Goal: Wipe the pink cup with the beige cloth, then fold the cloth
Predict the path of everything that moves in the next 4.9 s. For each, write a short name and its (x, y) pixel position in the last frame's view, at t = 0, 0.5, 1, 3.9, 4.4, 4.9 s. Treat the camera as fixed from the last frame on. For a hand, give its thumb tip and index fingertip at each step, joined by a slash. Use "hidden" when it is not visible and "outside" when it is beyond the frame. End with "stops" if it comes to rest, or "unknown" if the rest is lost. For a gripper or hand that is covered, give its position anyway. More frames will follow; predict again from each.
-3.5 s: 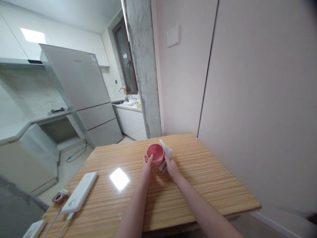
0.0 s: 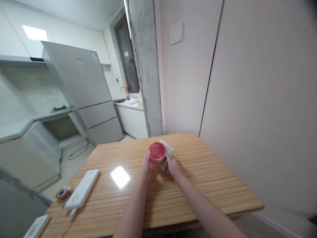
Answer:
beige cloth: (167, 154) (169, 151) (163, 156) (162, 165) stops
left hand: (150, 151)/(152, 149) (156, 154)/(153, 148) (148, 151)/(149, 148) (151, 151)/(150, 150) unknown

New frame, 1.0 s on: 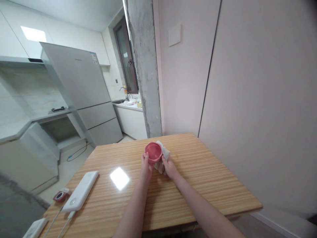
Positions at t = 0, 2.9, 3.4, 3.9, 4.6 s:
pink cup: (154, 153) (155, 155) (155, 157) (154, 158) (145, 154)
beige cloth: (162, 157) (162, 166) (163, 167) (162, 167) (156, 169)
right hand: (163, 155)/(161, 150) (163, 154)/(160, 153) (163, 155)/(160, 154) (162, 155)/(160, 154) (157, 161)/(155, 161)

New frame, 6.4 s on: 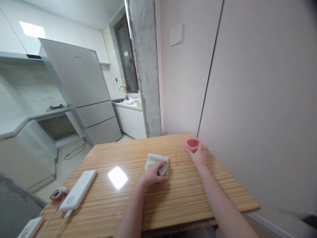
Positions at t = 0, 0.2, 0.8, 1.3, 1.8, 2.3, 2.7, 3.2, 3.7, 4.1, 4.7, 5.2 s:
left hand: (165, 181)/(166, 163) (162, 172)/(164, 167) (134, 152)/(134, 148) (138, 161)/(133, 159) (144, 158)/(141, 152) (142, 161)/(141, 155) (140, 161)/(140, 157) (145, 159)/(144, 156) (139, 159)/(140, 161) (142, 160)/(141, 154) (140, 164)/(138, 166) (156, 164)/(159, 161)
right hand: (188, 148)/(199, 143) (185, 148)/(185, 145) (177, 157)/(174, 154) (174, 159)/(174, 153) (176, 158)/(174, 154) (179, 156)/(176, 152) (180, 159)/(177, 156) (174, 159)/(176, 153) (178, 159)/(175, 152) (178, 158)/(176, 152) (169, 163)/(171, 154) (168, 166)/(167, 160)

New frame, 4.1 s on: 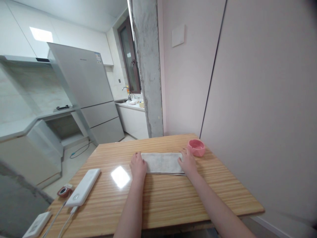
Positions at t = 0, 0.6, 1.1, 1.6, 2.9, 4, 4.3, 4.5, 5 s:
pink cup: (197, 147) (197, 147) (197, 147) (197, 147) (197, 147) (195, 146) (195, 147) (182, 145) (147, 155)
beige cloth: (162, 163) (157, 163) (158, 163) (158, 164) (222, 176) stops
left hand: (144, 160)/(144, 154) (142, 164)/(140, 166) (158, 164)/(161, 161) (165, 164)/(166, 161) (160, 161)/(160, 166) (162, 166)/(162, 169) (162, 165)/(162, 169) (160, 164)/(162, 159) (148, 163)/(148, 162)
right hand: (180, 158)/(178, 153) (171, 163)/(173, 155) (170, 167)/(169, 160) (172, 165)/(169, 159) (202, 176)/(201, 166) (189, 150)/(192, 145) (190, 149)/(193, 149) (182, 152)/(182, 152) (171, 167)/(170, 157)

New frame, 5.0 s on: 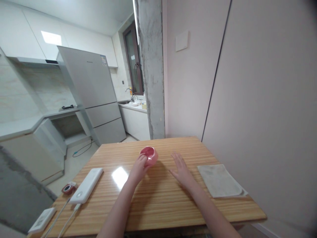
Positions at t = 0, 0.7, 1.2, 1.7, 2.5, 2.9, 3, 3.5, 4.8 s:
pink cup: (149, 156) (119, 159) (119, 159) (119, 159) (119, 159) (119, 159) (119, 159) (135, 154) (162, 163)
beige cloth: (221, 181) (217, 180) (155, 185) (109, 188) (106, 190) stops
left hand: (150, 164)/(149, 162) (124, 162)/(121, 164) (142, 177)/(138, 170) (104, 183)/(105, 177) (164, 164)/(167, 161) (140, 151)/(137, 146) (129, 153)/(125, 149) (141, 159)/(139, 160) (121, 168)/(123, 162)
right hand: (172, 169)/(171, 158) (202, 181)/(200, 181) (149, 184)/(147, 181) (167, 174)/(163, 170) (164, 162)/(160, 158) (175, 156)/(176, 151) (175, 156)/(177, 151) (174, 156)/(175, 151) (172, 155)/(168, 153)

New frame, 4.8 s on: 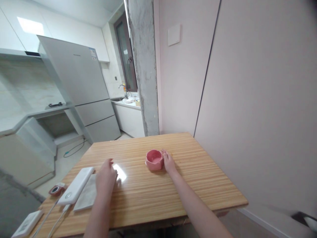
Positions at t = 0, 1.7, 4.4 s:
pink cup: (155, 160) (153, 161) (151, 152)
beige cloth: (90, 191) (156, 157) (157, 157)
left hand: (112, 166)/(115, 160) (153, 160)/(152, 155) (155, 155)/(149, 152)
right hand: (164, 152)/(161, 150) (158, 165)/(154, 161) (150, 162)/(148, 153)

